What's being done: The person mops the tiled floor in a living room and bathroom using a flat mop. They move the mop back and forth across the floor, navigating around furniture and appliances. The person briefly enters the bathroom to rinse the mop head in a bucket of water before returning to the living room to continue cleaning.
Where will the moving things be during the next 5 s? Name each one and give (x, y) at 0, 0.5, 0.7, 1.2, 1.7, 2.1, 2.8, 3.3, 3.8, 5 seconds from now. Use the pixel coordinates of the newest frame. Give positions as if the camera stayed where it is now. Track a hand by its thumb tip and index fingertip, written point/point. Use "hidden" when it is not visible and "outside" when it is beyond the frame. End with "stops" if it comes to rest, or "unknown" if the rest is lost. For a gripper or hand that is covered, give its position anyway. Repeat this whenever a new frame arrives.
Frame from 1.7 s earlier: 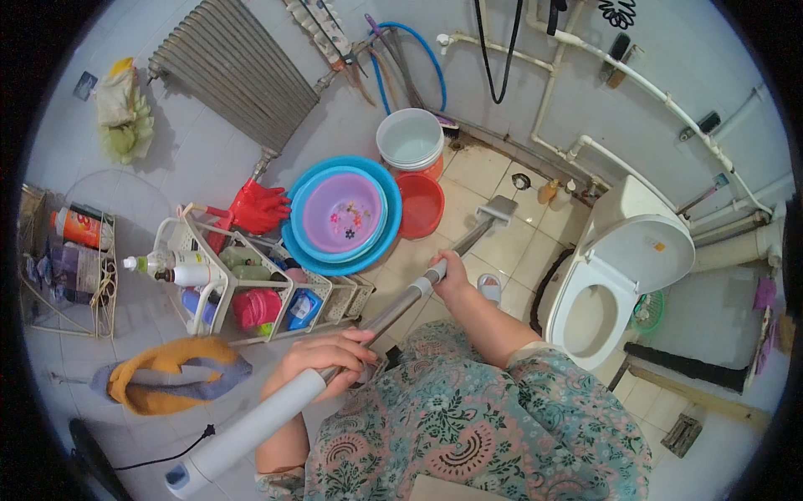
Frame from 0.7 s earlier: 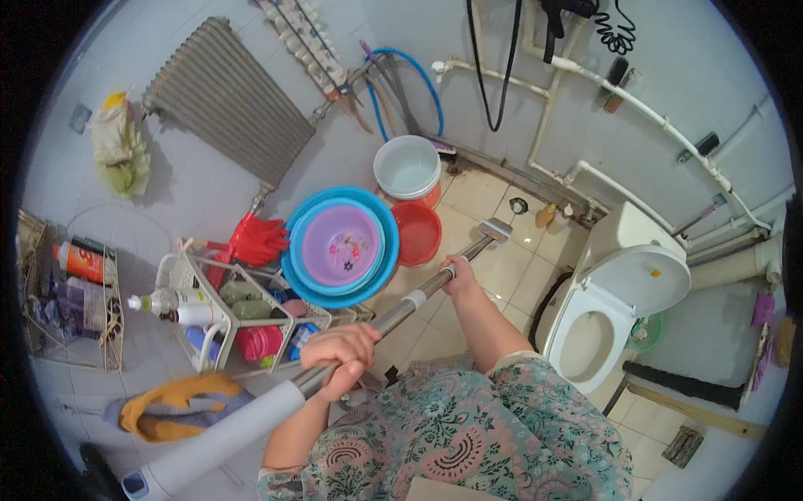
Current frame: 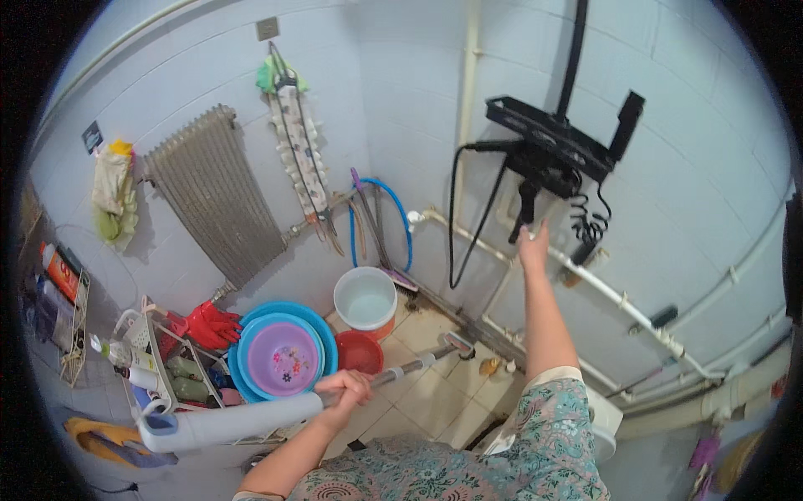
flat mop with steel and white handle: (397, 372) (378, 372) (372, 369) (333, 372) (378, 363) (402, 337) (350, 351) (350, 342) (306, 353) (282, 314)
left hand: (360, 385)/(357, 396) (365, 376)/(364, 384) (370, 366)/(369, 375) (359, 365)/(355, 373) (358, 361)/(355, 368) (393, 329)/(386, 335) (284, 345)/(278, 351) (281, 316)/(275, 325) (355, 335)/(346, 336) (321, 299)/(312, 301)
right hand: (522, 229)/(536, 223) (527, 224)/(528, 222) (507, 261)/(508, 259) (427, 346)/(422, 349) (427, 348)/(421, 347) (443, 333)/(435, 332) (422, 328)/(420, 332) (423, 331)/(422, 333) (432, 330)/(431, 333) (419, 336)/(417, 338)

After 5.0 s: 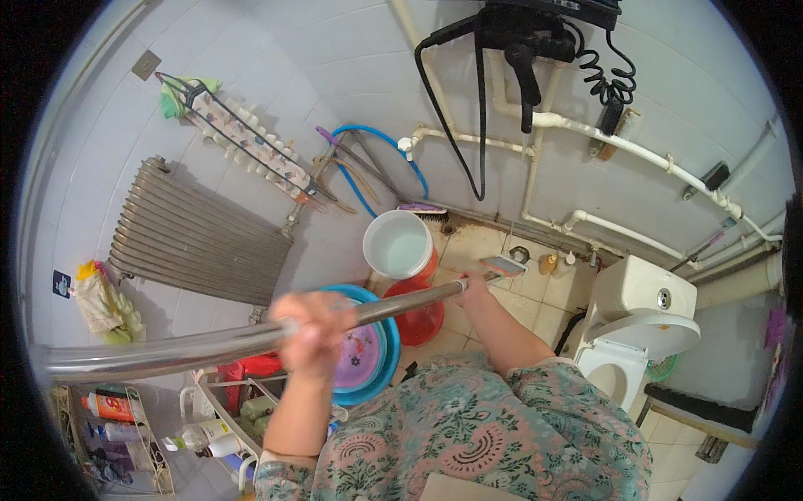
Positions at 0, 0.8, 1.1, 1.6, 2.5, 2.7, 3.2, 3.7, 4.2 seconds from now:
flat mop with steel and white handle: (307, 328) (304, 360) (399, 320) (290, 382) (427, 302) (418, 298) (302, 370) (408, 312) (323, 356)
left hand: (318, 329)/(314, 330) (253, 402)/(253, 397) (424, 313)/(417, 316) (228, 430)/(228, 424) (459, 293)/(455, 298) (454, 295)/(447, 301) (264, 409)/(268, 407) (443, 298)/(437, 309) (280, 375)/(284, 384)
right hand: (465, 269)/(465, 273) (463, 267)/(463, 272) (446, 275)/(443, 279) (471, 270)/(471, 274) (443, 270)/(433, 273) (461, 262)/(460, 265) (467, 264)/(468, 268) (451, 266)/(452, 272) (466, 261)/(467, 265)

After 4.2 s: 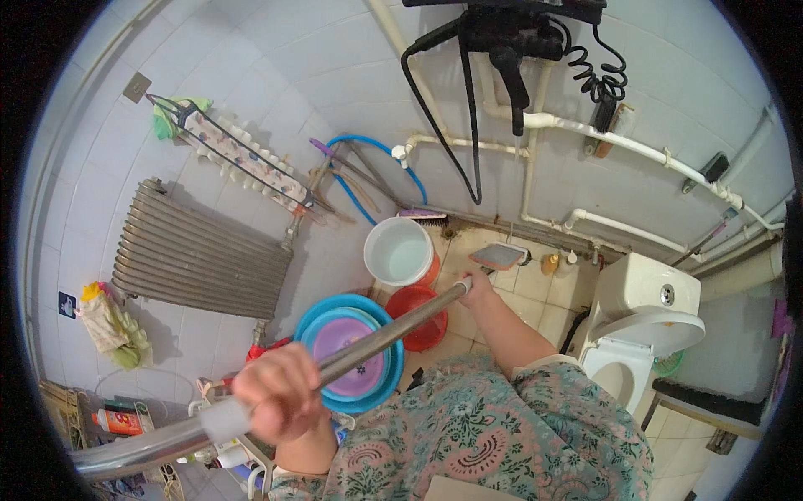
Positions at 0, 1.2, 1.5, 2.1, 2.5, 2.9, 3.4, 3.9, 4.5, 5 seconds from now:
flat mop with steel and white handle: (320, 372) (290, 364) (349, 339) (302, 348) (378, 316) (441, 290) (300, 379) (424, 294) (437, 280) (462, 209)
left hand: (268, 399)/(275, 405) (232, 398)/(252, 403) (396, 319)/(384, 329) (262, 366)/(270, 373) (418, 299)/(408, 305) (468, 281)/(460, 284) (235, 426)/(256, 421) (455, 286)/(448, 285) (467, 269)/(472, 266) (488, 211)/(492, 210)
right hand: (463, 267)/(464, 271) (476, 263)/(477, 266) (453, 254)/(453, 261) (468, 263)/(468, 268) (459, 255)/(460, 261) (466, 260)/(459, 262) (467, 259)/(468, 263) (456, 259)/(448, 260) (464, 253)/(453, 257) (530, 173)/(531, 153)

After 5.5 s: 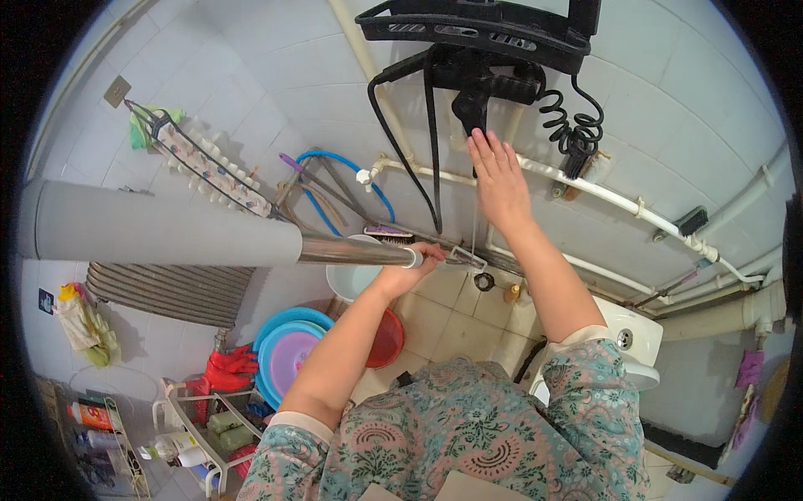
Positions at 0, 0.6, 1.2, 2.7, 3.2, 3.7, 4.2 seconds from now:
flat mop with steel and white handle: (412, 258) (364, 297) (303, 371) outside outside outside hidden
left hand: (434, 263)/(440, 261) (387, 290)/(391, 288) (301, 440)/(296, 408) unknown
right hand: (487, 178)/(474, 140) (438, 311)/(450, 300) (384, 382)/(380, 380) outside outside outside outside

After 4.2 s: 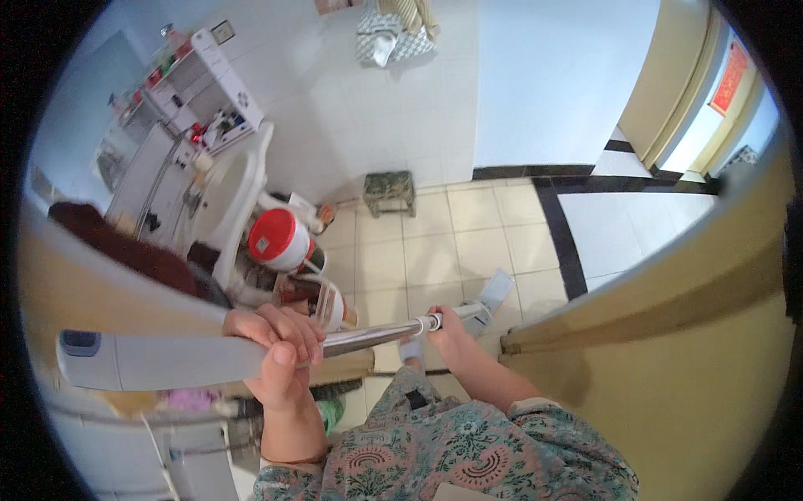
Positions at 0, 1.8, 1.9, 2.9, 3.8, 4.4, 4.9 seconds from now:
flat mop with steel and white handle: (414, 327) (601, 112) (616, 127) (699, 144) (749, 186) (762, 193) (771, 211)
left hand: (288, 342)/(269, 333) (572, 7)/outside (595, 12)/(583, 7) (695, 68)/(693, 60) (751, 131)/(749, 124) (764, 146)/(764, 147) (775, 173)/(775, 172)
right hand: (437, 305)/(437, 307) (595, 190)/(595, 189) (608, 207)/(607, 207) (681, 202)/(680, 201) (733, 220)/(732, 220) (749, 222)/(748, 222) (758, 233)/(758, 232)

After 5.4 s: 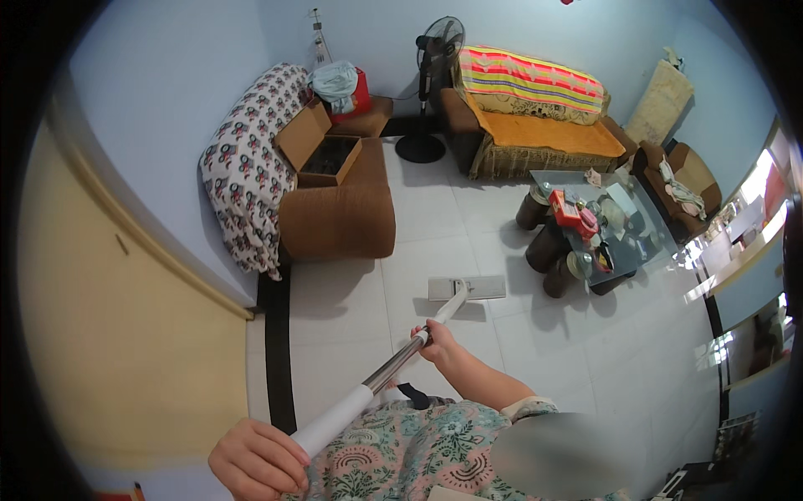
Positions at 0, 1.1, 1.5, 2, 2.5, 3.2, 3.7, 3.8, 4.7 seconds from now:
flat mop with steel and white handle: (419, 339) (471, 152) (480, 129) (508, 121) (538, 119) (572, 122) (570, 117) (567, 114) (560, 122)
left hand: outside/(272, 500) (439, 166)/(438, 158) (436, 125)/(442, 119) (464, 108)/(473, 108) (504, 107)/(511, 107) (545, 110)/(552, 111) (540, 94)/(548, 98) (536, 91)/(545, 95) (522, 91)/(533, 95)
right hand: (428, 320)/(423, 325) (443, 175)/(449, 178) (452, 143)/(463, 149) (488, 133)/(486, 129) (520, 131)/(521, 128) (558, 133)/(561, 131) (553, 126)/(554, 126) (550, 123)/(552, 123) (539, 129)/(547, 128)

